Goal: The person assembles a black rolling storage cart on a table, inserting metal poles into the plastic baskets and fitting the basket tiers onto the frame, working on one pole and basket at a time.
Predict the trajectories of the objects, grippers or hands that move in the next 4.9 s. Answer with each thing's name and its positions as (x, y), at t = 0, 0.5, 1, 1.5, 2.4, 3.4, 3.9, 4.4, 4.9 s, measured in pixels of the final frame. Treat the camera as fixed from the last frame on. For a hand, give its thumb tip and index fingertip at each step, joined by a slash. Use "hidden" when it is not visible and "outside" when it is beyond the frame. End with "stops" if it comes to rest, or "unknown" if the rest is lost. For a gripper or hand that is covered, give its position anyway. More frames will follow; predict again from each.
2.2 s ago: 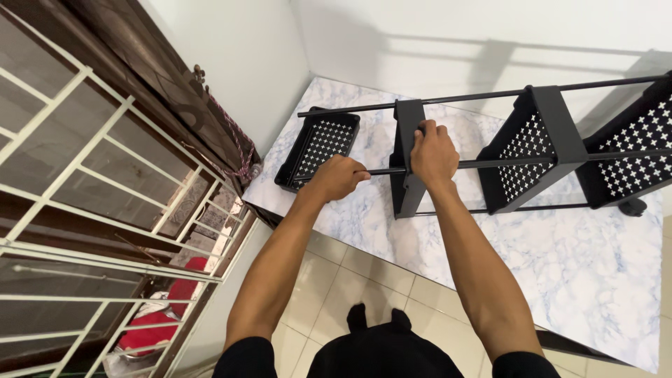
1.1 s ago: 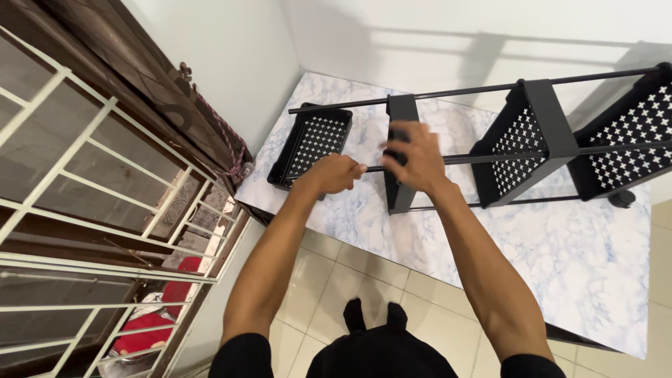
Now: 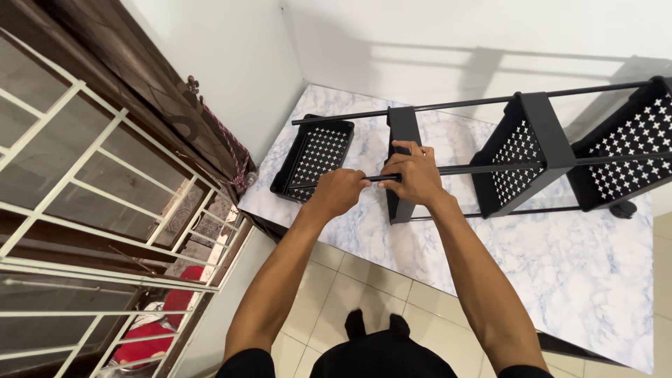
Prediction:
left hand: (369, 182)/(359, 186) (369, 181)/(362, 183) (369, 179)/(361, 182) (371, 177)/(361, 186) (380, 176)/(371, 182) (386, 178)/(372, 181) (351, 178)/(351, 183) (355, 177)/(354, 178) (359, 180)/(353, 180)
right hand: (380, 189)/(385, 178) (378, 184)/(384, 176) (379, 184)/(383, 176) (413, 142)/(419, 134) (410, 142)/(417, 138) (414, 141)/(418, 140) (382, 180)/(381, 173) stops

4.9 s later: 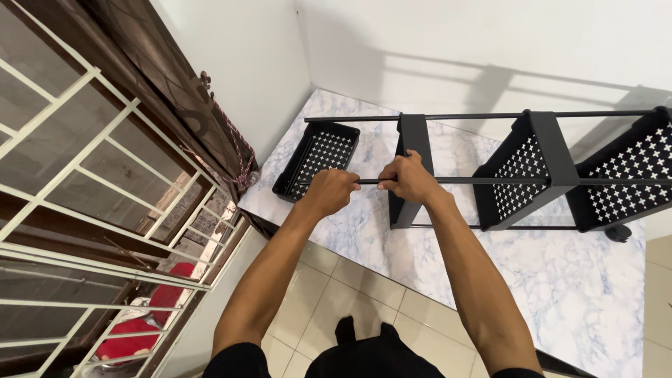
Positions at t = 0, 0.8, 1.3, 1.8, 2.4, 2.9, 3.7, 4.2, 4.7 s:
black tiered rolling cart frame: (526, 171) (527, 170) (526, 168) (528, 169) (533, 171) (537, 177) (535, 188) (534, 178) (536, 165)
left hand: (361, 186)/(355, 186) (366, 184)/(357, 186) (366, 180)/(355, 185) (365, 178)/(357, 183) (362, 181)/(353, 186) (366, 181)/(359, 183) (361, 196)/(366, 186) (402, 228)/(401, 204) (411, 210)/(407, 202)
right hand: (380, 187)/(383, 184) (382, 189)/(386, 182) (382, 185)/(385, 183) (383, 183)/(387, 181) (383, 185)/(388, 183) (386, 185)/(392, 182) (394, 191)/(407, 174) (502, 213)/(536, 208) (515, 201)/(549, 192)

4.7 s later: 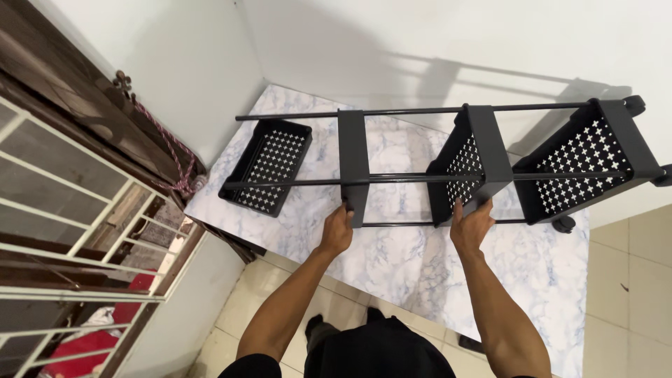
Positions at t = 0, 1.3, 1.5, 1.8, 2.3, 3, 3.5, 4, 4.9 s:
black tiered rolling cart frame: (469, 166) (457, 181) (456, 180) (455, 178) (455, 179) (449, 185) (446, 192) (461, 191) (444, 170)
black metal pole: (284, 184) (299, 104) (301, 105) (304, 106) (307, 107) (299, 112) (275, 121) (266, 145) (271, 187)
left hand: (351, 212)/(349, 204) (344, 163)/(346, 154) (345, 161)/(348, 152) (347, 158)/(345, 149) (349, 160)/(349, 150) (339, 211)/(330, 196) (351, 219)/(327, 184) (352, 160)/(337, 157) (315, 117)/(320, 127)
right hand: (456, 202)/(489, 192) (458, 170)/(479, 171) (455, 167)/(478, 167) (452, 162)/(475, 160) (451, 160)/(476, 162) (444, 184)/(465, 152) (443, 167)/(450, 141) (462, 133)/(476, 139) (431, 120)/(442, 109)

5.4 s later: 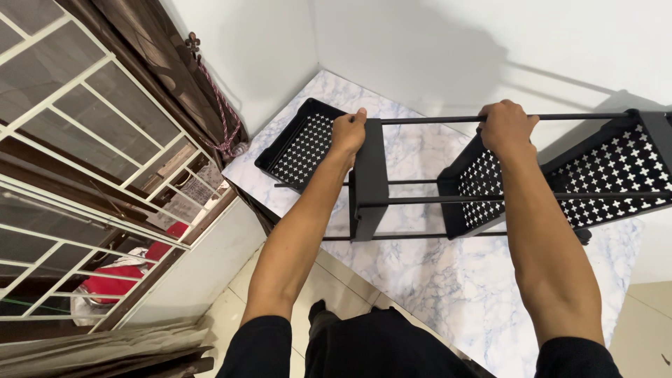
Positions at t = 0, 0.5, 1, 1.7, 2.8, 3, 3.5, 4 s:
left hand: (363, 108)/(367, 124) (351, 124)/(354, 141) (356, 117)/(357, 126) (278, 146)/(285, 146) (278, 161)/(281, 161) (277, 167)/(281, 167) (280, 170)/(283, 171) (284, 167)/(283, 164)
right hand: (483, 127)/(484, 117) (466, 133)/(464, 126) (448, 126)/(450, 117) (324, 128)/(328, 123) (309, 185)/(310, 187) stops

